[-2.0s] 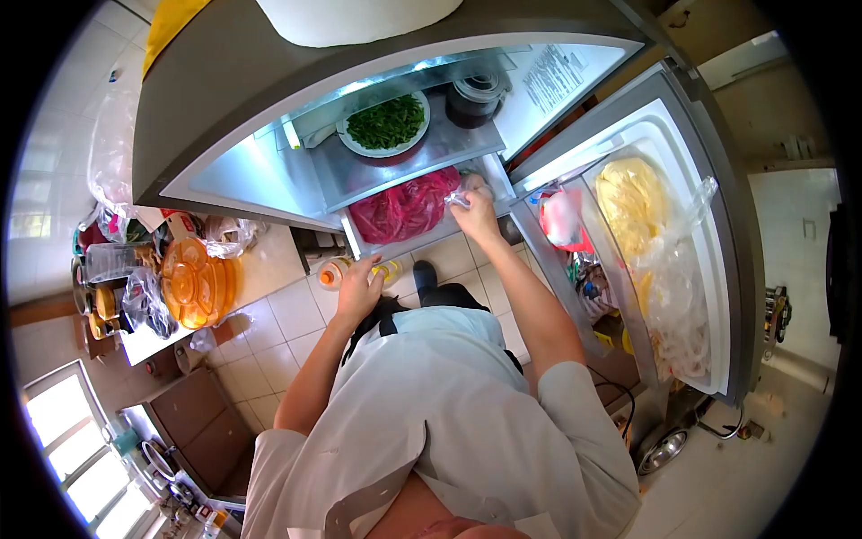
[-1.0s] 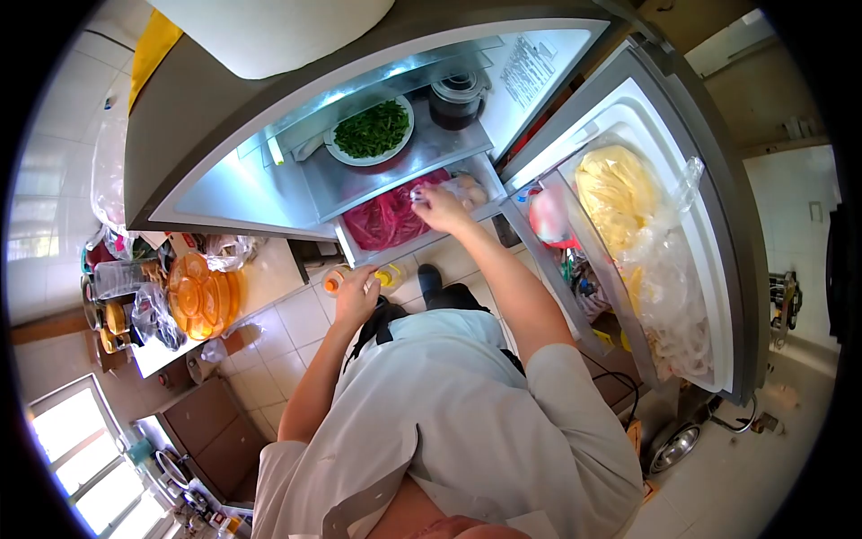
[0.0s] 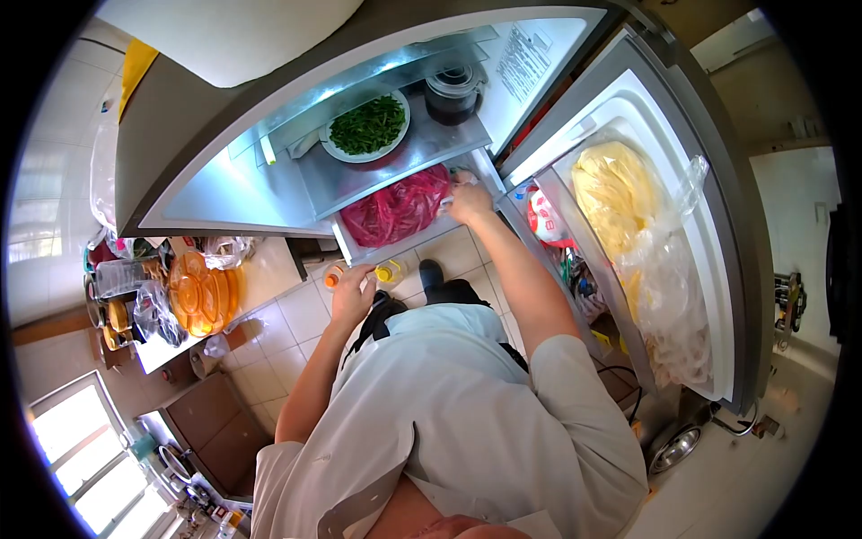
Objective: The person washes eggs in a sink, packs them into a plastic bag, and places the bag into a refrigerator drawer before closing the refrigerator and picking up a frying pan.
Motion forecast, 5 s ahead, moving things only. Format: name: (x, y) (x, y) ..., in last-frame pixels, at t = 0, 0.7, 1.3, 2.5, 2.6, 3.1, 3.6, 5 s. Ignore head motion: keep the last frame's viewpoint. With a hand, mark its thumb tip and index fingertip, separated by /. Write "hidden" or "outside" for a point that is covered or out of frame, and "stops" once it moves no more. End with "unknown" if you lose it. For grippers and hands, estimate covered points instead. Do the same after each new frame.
clear refrigerator drawer: (416, 217) (416, 217) (416, 217) (418, 217) (418, 218) (416, 217) (405, 206) (368, 204)
left hand: (373, 280)/(372, 269) (372, 278)/(372, 271) (372, 277)/(371, 270) (337, 335)/(337, 335) (334, 344)/(336, 345) (339, 333)/(342, 333) (342, 339)/(346, 339) (331, 371)/(335, 371)
right hand: (451, 205)/(457, 193) (443, 199)/(447, 197) (433, 195)/(438, 190) (430, 238)/(424, 248) (429, 238)/(423, 248) (427, 239)/(422, 249) (413, 221)/(410, 228) (620, 340)/(612, 340)

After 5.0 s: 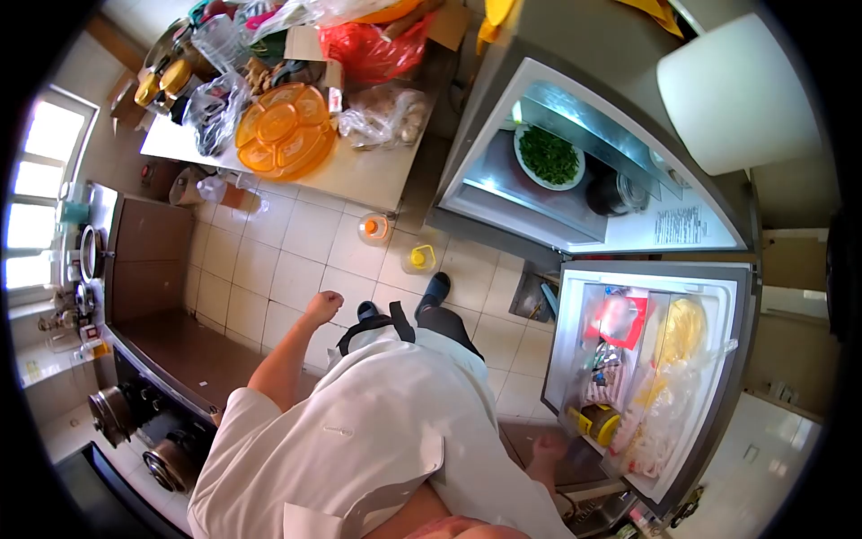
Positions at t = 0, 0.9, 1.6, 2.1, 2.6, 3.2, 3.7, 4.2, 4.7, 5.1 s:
gray refrigerator door: (649, 371) (615, 380) (573, 312) (560, 229) (577, 205) (571, 211) stops
left hand: (340, 300)/(341, 302) (297, 336)/(299, 336) (275, 374)/(279, 374) (277, 366)/(281, 366) (277, 356)/(281, 355) (260, 353)/(262, 352) (216, 370)/(218, 367) (157, 370)/(160, 366) (138, 361)/(140, 360) (111, 317)/(113, 316)
right hand: (562, 440)/(557, 436) (529, 422)/(513, 413) (462, 309)/(442, 305) (463, 246)/(436, 248) (463, 228)/(441, 231) (336, 270)/(337, 270) (258, 290)/(258, 289) (165, 294)/(170, 293) (128, 298)/(133, 298) (108, 261)/(112, 261)

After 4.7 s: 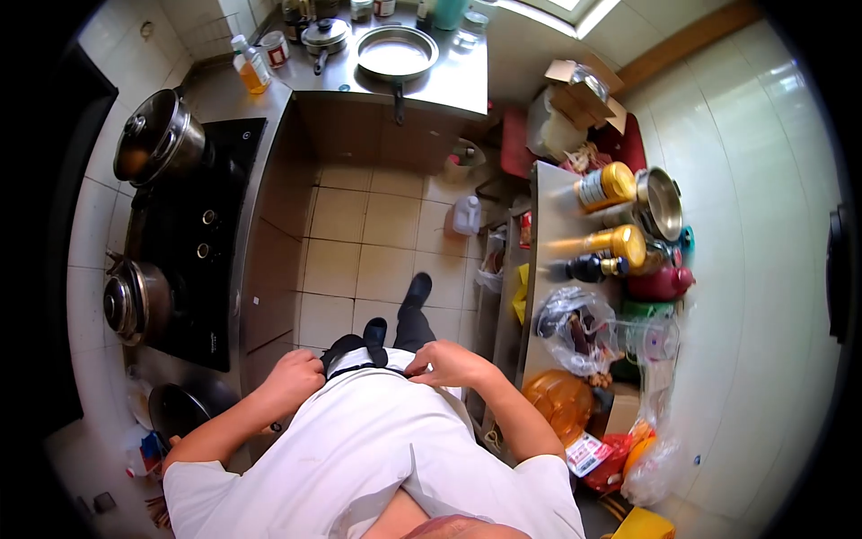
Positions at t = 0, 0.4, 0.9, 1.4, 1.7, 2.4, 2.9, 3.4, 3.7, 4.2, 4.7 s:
steel frying pan with black handle: (397, 54) (397, 54) (397, 54) (397, 54) (397, 54) (394, 49) (395, 47) (333, 118) (308, 183) (310, 337) (346, 466)
left hand: (318, 390)/(317, 386) (359, 303)/(360, 301) (404, 223)/(406, 222) (351, 167)/(348, 173) (308, 179)/(304, 182) (288, 278)/(287, 283) (307, 238)/(306, 242) (307, 81)/(299, 78) (263, 163)/(259, 164) (264, 359)/(259, 356) (319, 508)/(318, 510)
right hand: (415, 379)/(410, 372) (453, 286)/(450, 286) (495, 222)/(491, 225) (446, 148)/(443, 152) (406, 113)/(414, 120) (387, 86)/(393, 97) (416, 88)/(426, 92) (417, 115)/(423, 115) (401, 144)/(402, 141) (372, 262)/(362, 263) (367, 410)/(359, 406)

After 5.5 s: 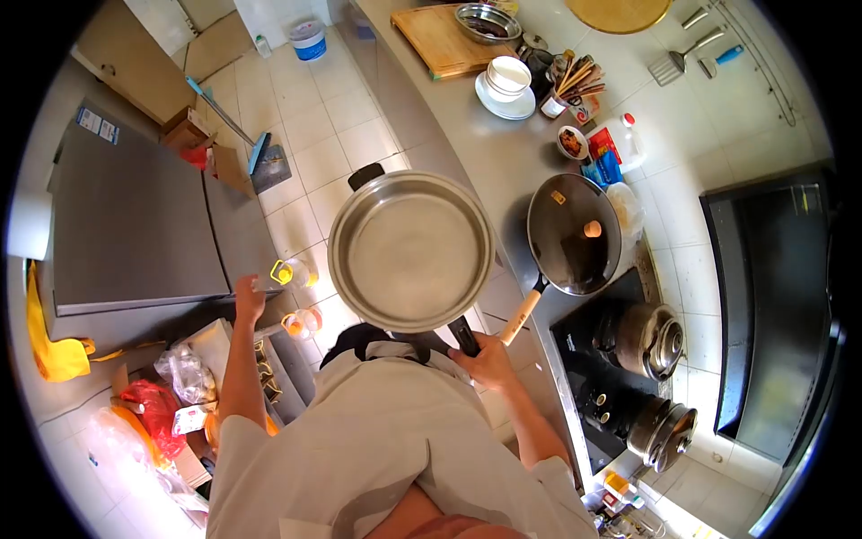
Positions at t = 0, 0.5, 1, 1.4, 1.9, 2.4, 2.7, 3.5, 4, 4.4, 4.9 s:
steel frying pan with black handle: (411, 251) (376, 105) (292, 29) (282, 11) outside outside outside outside outside outside outside
left hand: (262, 285)/(254, 276) (299, 210)/(304, 209) (274, 55)/(275, 32) (289, 46)/(285, 43) outside outside outside outside outside outside outside
right hand: (451, 351)/(459, 353) (394, 191)/(399, 197) (297, 82)/(300, 83) (295, 40)/(298, 45) outside outside outside outside outside outside outside

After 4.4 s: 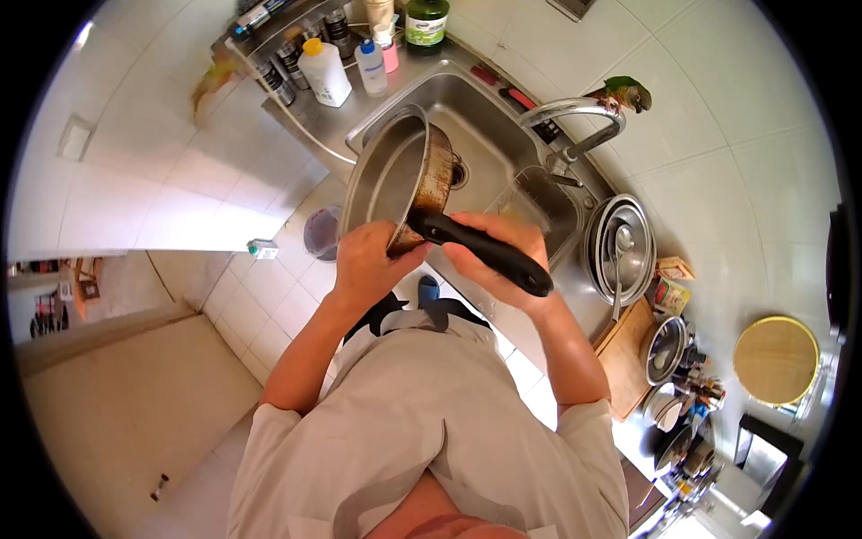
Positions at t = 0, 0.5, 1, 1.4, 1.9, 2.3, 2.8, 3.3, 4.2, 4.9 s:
steel frying pan with black handle: (399, 182) (375, 162) (341, 152) (336, 154) (330, 159) (326, 171) (340, 175) (428, 195) (528, 237) (518, 238)
left hand: (425, 247)/(396, 244) (384, 221)/(372, 209) (348, 210)/(336, 198) (340, 207)/(334, 194) (328, 210)/(321, 201) (320, 219)/(311, 211) (336, 231)/(320, 216) (416, 257)/(410, 242) (406, 257)/(409, 237) (330, 302)/(326, 300)
right hand: (453, 253)/(461, 218) (391, 214)/(407, 177) (351, 209)/(368, 182) (344, 203)/(358, 174) (319, 199)/(341, 187) (315, 208)/(337, 193) (366, 254)/(377, 226) (431, 312)/(437, 303) (499, 323)/(502, 323) (488, 324)/(501, 317)

